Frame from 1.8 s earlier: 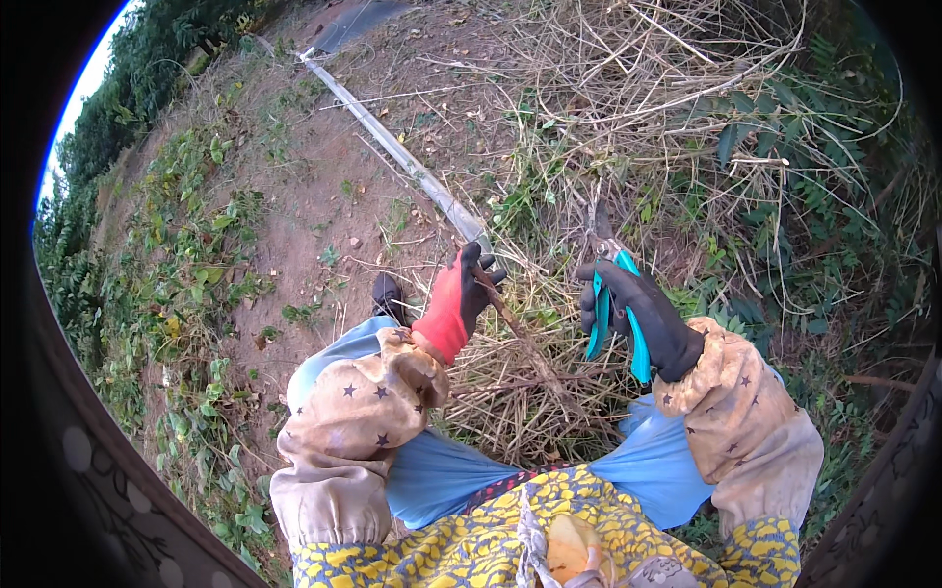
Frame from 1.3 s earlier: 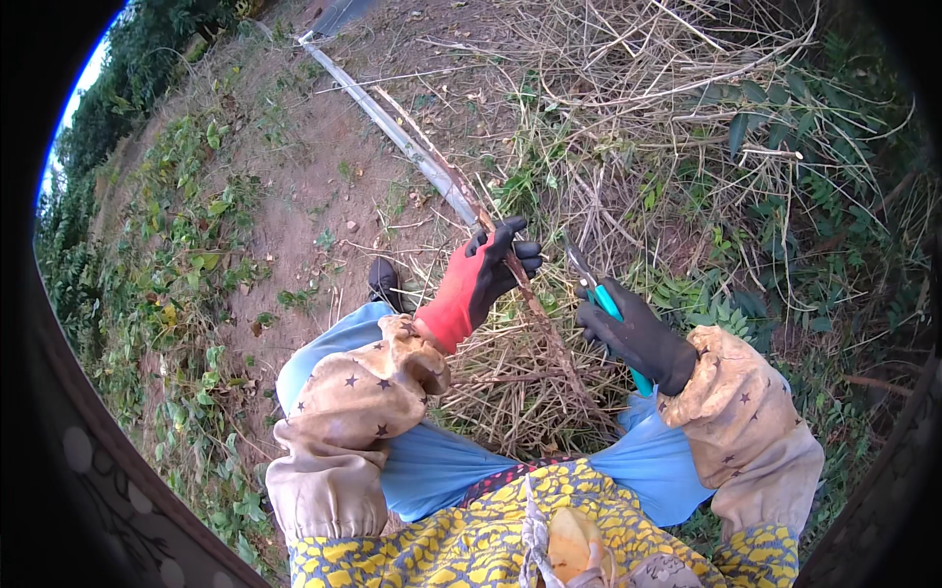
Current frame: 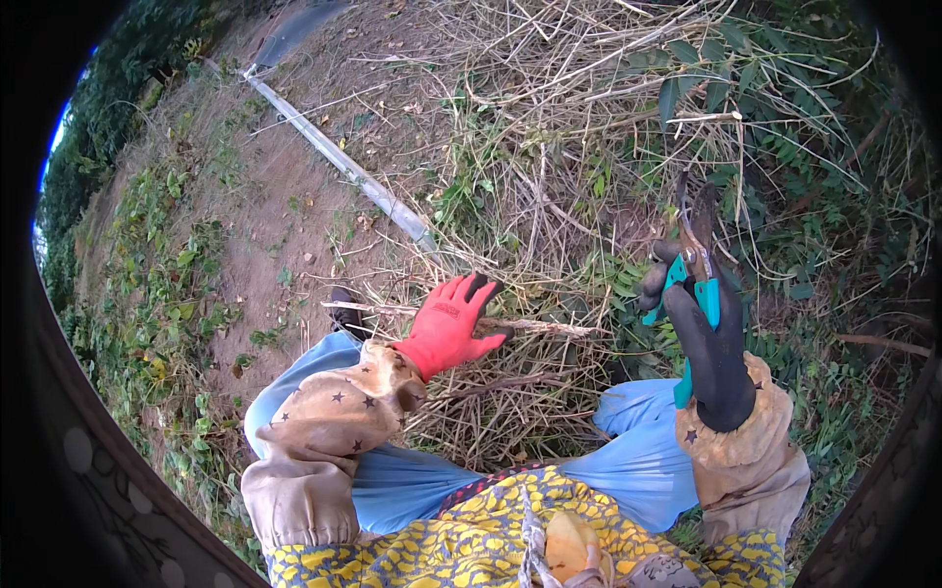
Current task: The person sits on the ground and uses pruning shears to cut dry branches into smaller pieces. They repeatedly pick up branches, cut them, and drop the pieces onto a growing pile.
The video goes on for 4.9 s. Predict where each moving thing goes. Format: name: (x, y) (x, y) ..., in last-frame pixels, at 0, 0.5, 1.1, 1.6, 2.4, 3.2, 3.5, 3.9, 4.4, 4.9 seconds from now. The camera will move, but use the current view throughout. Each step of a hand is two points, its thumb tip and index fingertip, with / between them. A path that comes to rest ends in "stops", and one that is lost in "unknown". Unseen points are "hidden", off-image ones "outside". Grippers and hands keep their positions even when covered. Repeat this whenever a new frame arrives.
teal-handled pruning shears: (698, 279) (739, 300) (729, 298) (725, 295) (706, 284) (537, 339) (515, 356) (527, 335) (693, 233) (704, 245)
thick brown stick: (468, 322) (452, 363) stops
short pale stick with a knobby end: hidden hidden hidden hidden (517, 214) (495, 271) (493, 281) (505, 300) (474, 300) (474, 300)
left hand: (501, 333)/(497, 283) (536, 265)/(519, 267) (568, 201)/(541, 192) (546, 185)/(516, 178) (523, 228)/(529, 241) (474, 346)/(504, 361) (466, 374)/(493, 386) (416, 350)/(452, 360) (364, 262)/(381, 270) (495, 353)/(470, 317)
right hand: (670, 292)/(662, 248) (742, 307)/(716, 262) (729, 302)/(714, 273) (723, 302)/(692, 267) (693, 298)/(666, 265) (522, 364)/(526, 344) (495, 380)/(506, 376) (518, 353)/(538, 345) (669, 241)/(649, 223) (685, 253)/(666, 225)

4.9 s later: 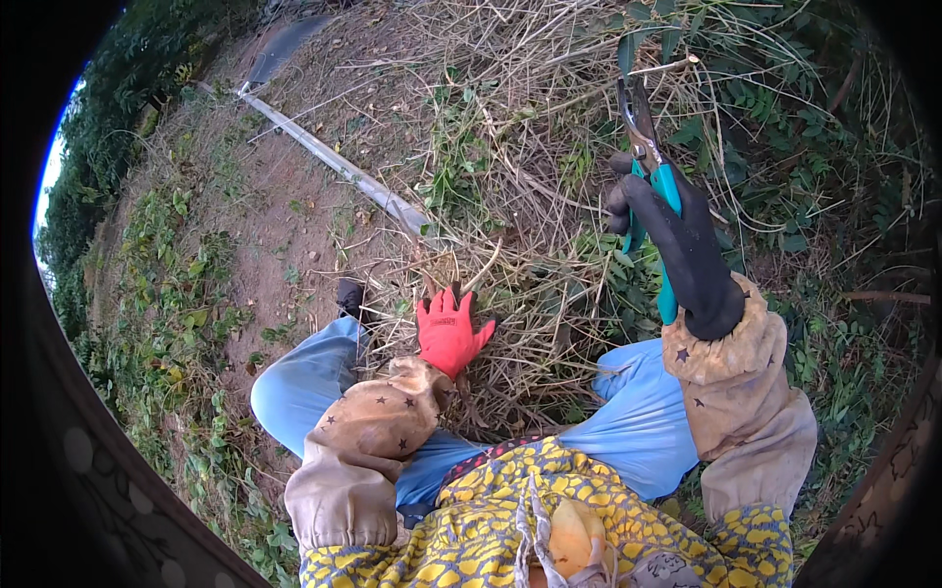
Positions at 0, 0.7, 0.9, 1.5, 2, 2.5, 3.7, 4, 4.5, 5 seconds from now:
teal-handled pruning shears: (652, 176) (714, 178) (696, 171) (616, 201) (539, 227) (535, 246) (553, 247) (529, 265) (560, 260) (518, 272)
long thin dry branch: hidden (559, 38) (559, 38) (551, 78) (538, 104) (431, 161) (448, 224) (470, 257) (435, 227) (474, 255)
left hand: (490, 321)/(464, 289) (472, 183)/(450, 151) (530, 64)/(502, 26) (465, 224)/(466, 207) (453, 272)/(463, 231) (428, 237)/(428, 210) (429, 262)/(435, 238) (459, 287)/(468, 256) (392, 270)/(390, 259) (458, 288)/(464, 260)
right hand: (629, 182)/(616, 165) (704, 172)/(678, 152) (679, 167)/(662, 151) (592, 208)/(589, 207) (514, 243)/(529, 226) (511, 262)/(526, 248) (532, 244)/(538, 262) (506, 268)/(515, 284) (544, 246)/(537, 273) (497, 276)/(506, 293)

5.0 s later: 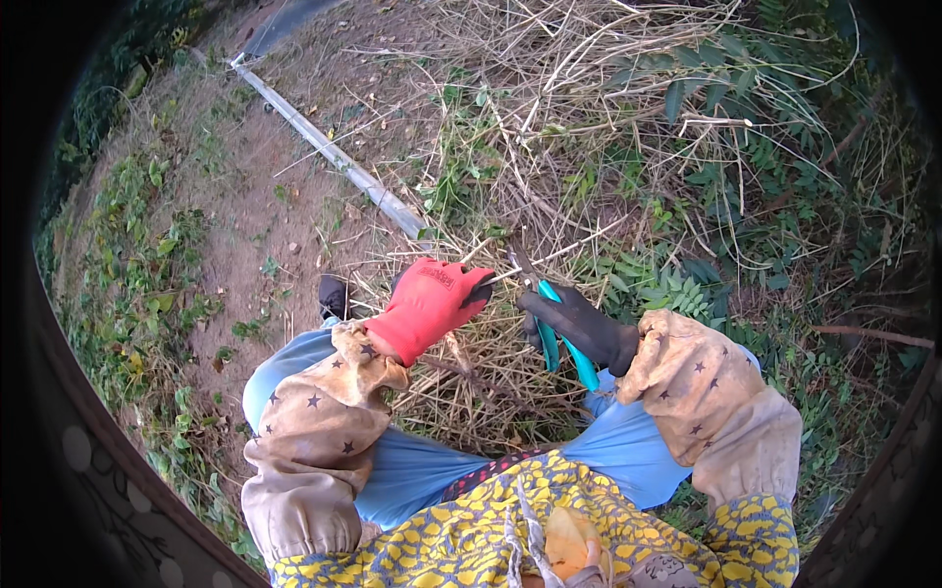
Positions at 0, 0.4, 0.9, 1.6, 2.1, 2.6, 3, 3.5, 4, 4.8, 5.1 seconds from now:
teal-handled pruning shears: (543, 294) (579, 291) (539, 308) (576, 286) (577, 292) (534, 307) (552, 292) (548, 305) (582, 280) (587, 247) (609, 225)
long thin dry branch: (508, 273) (457, 267) (510, 256) (486, 271) (465, 251) (517, 267) (528, 260) (518, 285) hidden hidden hidden
left hand: (473, 303)/(482, 274) (399, 275)/(395, 268) (461, 287)/(471, 265) (430, 295)/(444, 274) (411, 282)/(420, 264) (486, 296)/(489, 287) (483, 284)/(490, 295) (494, 301)/(503, 300) (446, 287)/(436, 267) (529, 297)/(526, 284) (532, 258)/(529, 242)
right hand: (524, 296)/(527, 313) (568, 277)/(556, 302) (521, 314)/(523, 325) (569, 271)/(553, 291) (562, 286)/(556, 310) (515, 314)/(522, 324) (532, 296)/(536, 311) (527, 311)/(533, 326) (579, 261)/(549, 277) (565, 267)/(535, 279) (593, 238)/(572, 248)

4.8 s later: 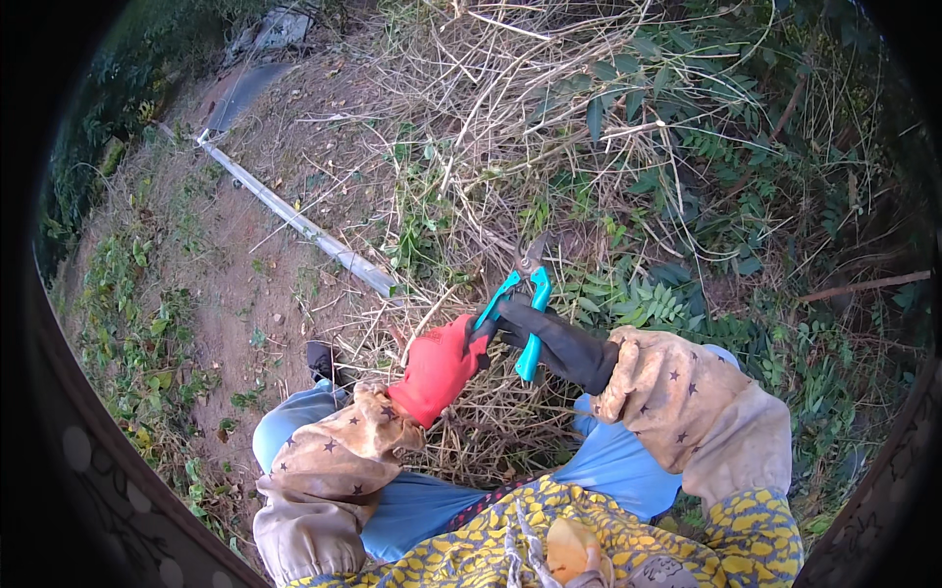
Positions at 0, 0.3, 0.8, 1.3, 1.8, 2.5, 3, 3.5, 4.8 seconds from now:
teal-handled pruning shears: (525, 282) (546, 257) (574, 207) (490, 261) (468, 363) (500, 283) (471, 345) (479, 360) (472, 370)
long curved tan branch: hidden hidden (504, 97) (488, 158) (485, 204) (466, 205) (462, 211) (425, 191) (438, 209)
left hand: (485, 338)/(483, 326) (475, 303)/(472, 288) (469, 155)/(483, 162) (428, 307)/(445, 305) (422, 276)/(422, 256) (425, 293)/(439, 295) (405, 275)/(417, 263) (412, 269)/(428, 269) (413, 275)/(426, 272)
right hand: (506, 306)/(483, 321) (531, 273)/(515, 285) (556, 232)/(546, 233) (479, 295)/(486, 268) (481, 384)/(482, 354) (486, 318)/(494, 294) (485, 369)/(483, 335) (495, 381)/(496, 352) (489, 389)/(489, 356)

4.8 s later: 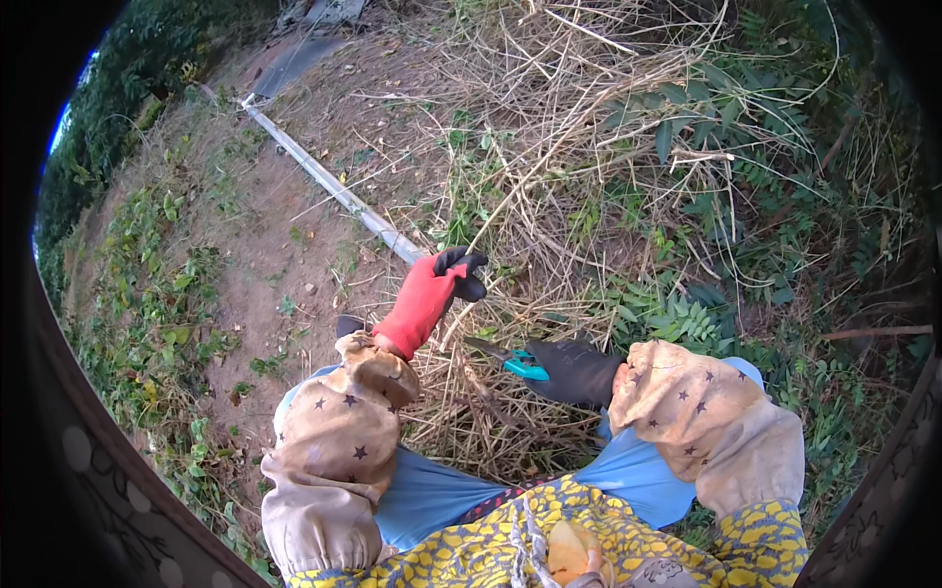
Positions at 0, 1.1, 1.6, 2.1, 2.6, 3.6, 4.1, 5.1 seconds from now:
teal-handled pruning shears: (515, 363) (501, 360) (528, 319) (529, 323) (557, 326) (594, 251) (555, 252) (545, 289)
long curved tan branch: (508, 198) (469, 192) (418, 195) (484, 298) hidden hidden hidden hidden
long straight pale branch: hidden hidden hidden hidden (543, 140) (529, 182) (503, 280) (485, 269)
left hand: (475, 261)/(487, 259) (474, 263)/(486, 259) (438, 259)/(450, 258) (463, 338)/(461, 333) (481, 202)/(471, 185) (462, 235)/(470, 250) (498, 283)/(515, 316) (485, 282)/(505, 300)
right hand: (531, 383)/(534, 351) (522, 381)/(524, 348) (527, 346)/(537, 308) (530, 346)/(542, 324) (550, 355)/(547, 305) (576, 282)/(578, 262) (544, 273)/(545, 277) (540, 316)/(543, 301)

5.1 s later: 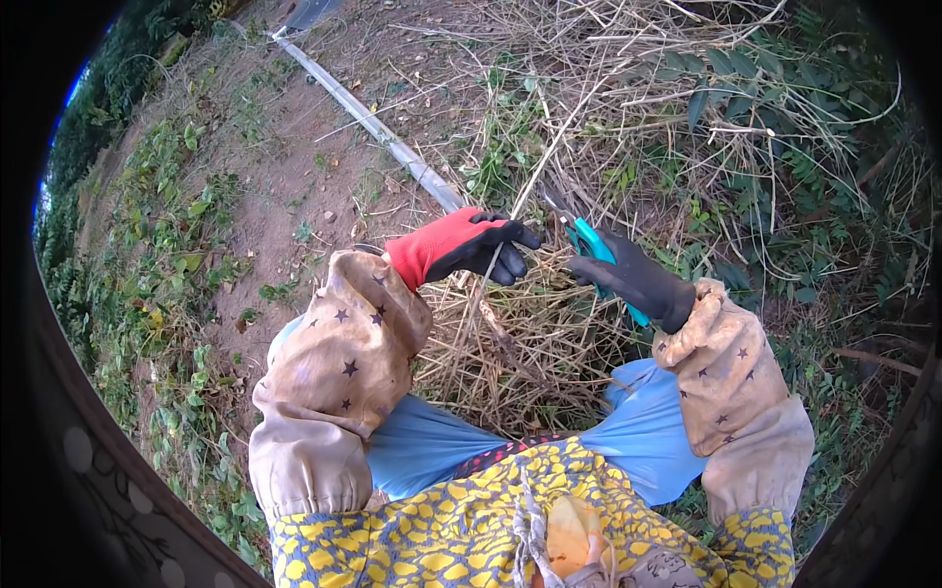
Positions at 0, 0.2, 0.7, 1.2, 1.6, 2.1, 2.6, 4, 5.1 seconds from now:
teal-handled pruning shears: (581, 235) (576, 245) (565, 250) (569, 257) (593, 247) (638, 232) (616, 225) (606, 228) (726, 201)
long straight pale branch: (523, 203) (546, 182) (570, 161) (478, 208) hidden hidden hidden hidden hidden
forked dry branch: hidden hidden hidden hidden (596, 128) (648, 101) (621, 112) (665, 107) (665, 107)
left hand: (519, 217)/(538, 241) (527, 228)/(541, 252) (525, 253)/(534, 262) (471, 237)/(465, 232) (524, 179)/(526, 173) (594, 113)/(591, 116) (538, 174)/(540, 180) (498, 204)/(494, 183) (693, 73)/(706, 45)
right hand: (573, 262)/(576, 248) (566, 278)/(572, 256) (559, 278)/(569, 263) (572, 282)/(586, 260) (584, 276)/(596, 237) (622, 256)/(636, 212) (602, 251)/(612, 231) (594, 262)/(596, 236) (706, 219)/(700, 199)

